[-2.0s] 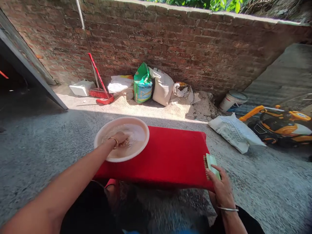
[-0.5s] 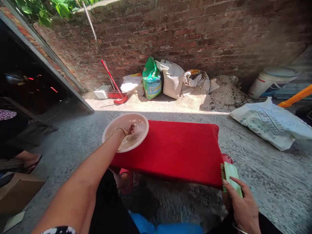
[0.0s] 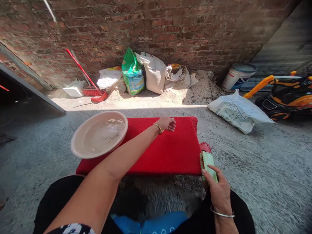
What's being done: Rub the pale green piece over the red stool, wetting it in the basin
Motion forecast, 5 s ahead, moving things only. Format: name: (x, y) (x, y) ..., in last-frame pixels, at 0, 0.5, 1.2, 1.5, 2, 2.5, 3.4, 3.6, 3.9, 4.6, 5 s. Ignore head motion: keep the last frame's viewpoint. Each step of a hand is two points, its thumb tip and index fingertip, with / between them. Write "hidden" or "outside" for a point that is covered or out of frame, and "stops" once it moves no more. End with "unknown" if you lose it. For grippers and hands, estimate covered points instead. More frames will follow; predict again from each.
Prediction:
pale green scrub brush: (209, 166) (205, 163) (179, 139) (159, 135) (199, 139) (147, 132) (160, 123) (197, 125) (166, 121) (199, 123) (140, 145)
left hand: (174, 119)/(175, 124) (144, 156)/(147, 149) (143, 159)/(139, 145) (142, 159)/(139, 147) (142, 166)/(141, 152) (143, 181)/(149, 160) (146, 179)/(151, 158) (148, 178)/(152, 158) (147, 179)/(151, 158) (148, 177)/(151, 158) (132, 176)/(129, 177)
right hand: (205, 170)/(208, 166) (199, 167)/(204, 164) (178, 145)/(182, 141) (156, 142)/(160, 137) (193, 141)/(199, 140) (145, 138)/(148, 132) (157, 128)/(161, 123) (191, 128)/(198, 127) (162, 126)/(167, 123) (193, 125)/(200, 125) (137, 153)/(142, 147)

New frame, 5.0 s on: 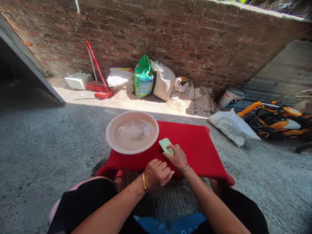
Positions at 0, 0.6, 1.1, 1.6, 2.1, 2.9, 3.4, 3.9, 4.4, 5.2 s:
pale green scrub brush: (166, 146) (225, 154) (170, 144) (158, 148) (181, 150) (188, 159) (211, 167) (170, 171) (232, 176) (179, 160)
left hand: (173, 173)/(166, 174) (163, 172)/(162, 157) (147, 175)/(146, 156) (147, 169)/(145, 161) (147, 167)/(147, 160) (150, 165)/(149, 158) stops
right hand: (165, 152)/(168, 148) (220, 158)/(225, 157) (166, 148)/(170, 146) (157, 148)/(157, 145) (181, 152)/(181, 149) (192, 161)/(190, 157) (213, 168)/(211, 165) (174, 171)/(171, 167) (235, 176)/(234, 173) (176, 167)/(178, 159)

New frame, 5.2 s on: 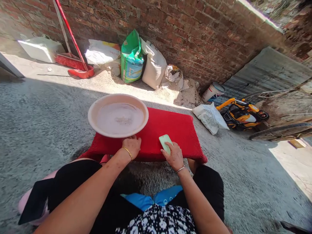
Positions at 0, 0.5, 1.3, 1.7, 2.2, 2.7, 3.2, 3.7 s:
pale green scrub brush: (166, 144) (205, 148) (208, 146) (158, 133) (203, 139) (180, 127) (181, 129) (200, 133)
right hand: (163, 150)/(165, 143) (200, 149)/(203, 147) (203, 146)/(207, 145) (156, 139)/(158, 133) (199, 141)/(202, 140) (177, 132)/(179, 128) (178, 133)/(180, 130) (196, 135)/(199, 134)

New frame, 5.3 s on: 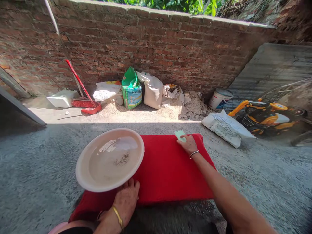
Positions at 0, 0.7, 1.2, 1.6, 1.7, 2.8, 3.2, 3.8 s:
pale green scrub brush: (180, 136) (165, 143) (152, 150) (213, 155) (227, 162) (146, 172) (151, 170) (168, 182)
left hand: (132, 198)/(135, 188) (134, 191)/(136, 187) (138, 199)/(141, 197) (142, 200)/(145, 198) (144, 201)/(146, 200) (157, 233)/(154, 232) (156, 219)/(155, 219) (129, 203)/(128, 200)

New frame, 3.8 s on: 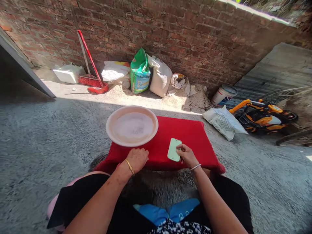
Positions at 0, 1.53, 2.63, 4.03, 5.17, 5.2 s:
pale green scrub brush: (175, 150) (224, 165) (167, 144) (216, 146) (212, 149) (210, 147)
left hand: (146, 158)/(145, 157) (147, 153)/(147, 154) (146, 155)/(147, 154) (158, 155)/(160, 145) (165, 159)/(164, 148) (165, 159)/(164, 148)
right hand: (175, 151)/(176, 149) (226, 165)/(225, 164) (165, 151)/(165, 143) (215, 149)/(215, 146) (208, 150)/(209, 147) (205, 148)/(207, 145)

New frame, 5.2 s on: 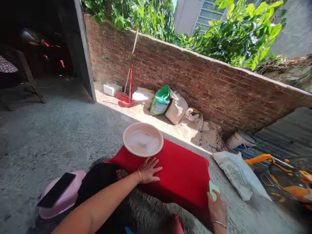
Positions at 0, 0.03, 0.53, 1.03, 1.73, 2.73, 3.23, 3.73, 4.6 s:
pale green scrub brush: (214, 190) (211, 188) (164, 139) (218, 166) (195, 154) (182, 145) (215, 164) (172, 143) hidden
left hand: (160, 180)/(162, 168) (160, 180)/(162, 168) (159, 180)/(162, 168) (158, 179)/(161, 167) (155, 176)/(161, 167) (154, 175)/(160, 166) (155, 176)/(161, 166) (157, 179)/(161, 167) (159, 178)/(161, 167)
right hand: (208, 189)/(211, 188) (205, 187)/(208, 185) (161, 142)/(163, 140) (214, 166)/(217, 167) (195, 157)/(196, 155) (181, 150)/(182, 147) (211, 165)/(214, 165) (171, 145)/(174, 144) unknown

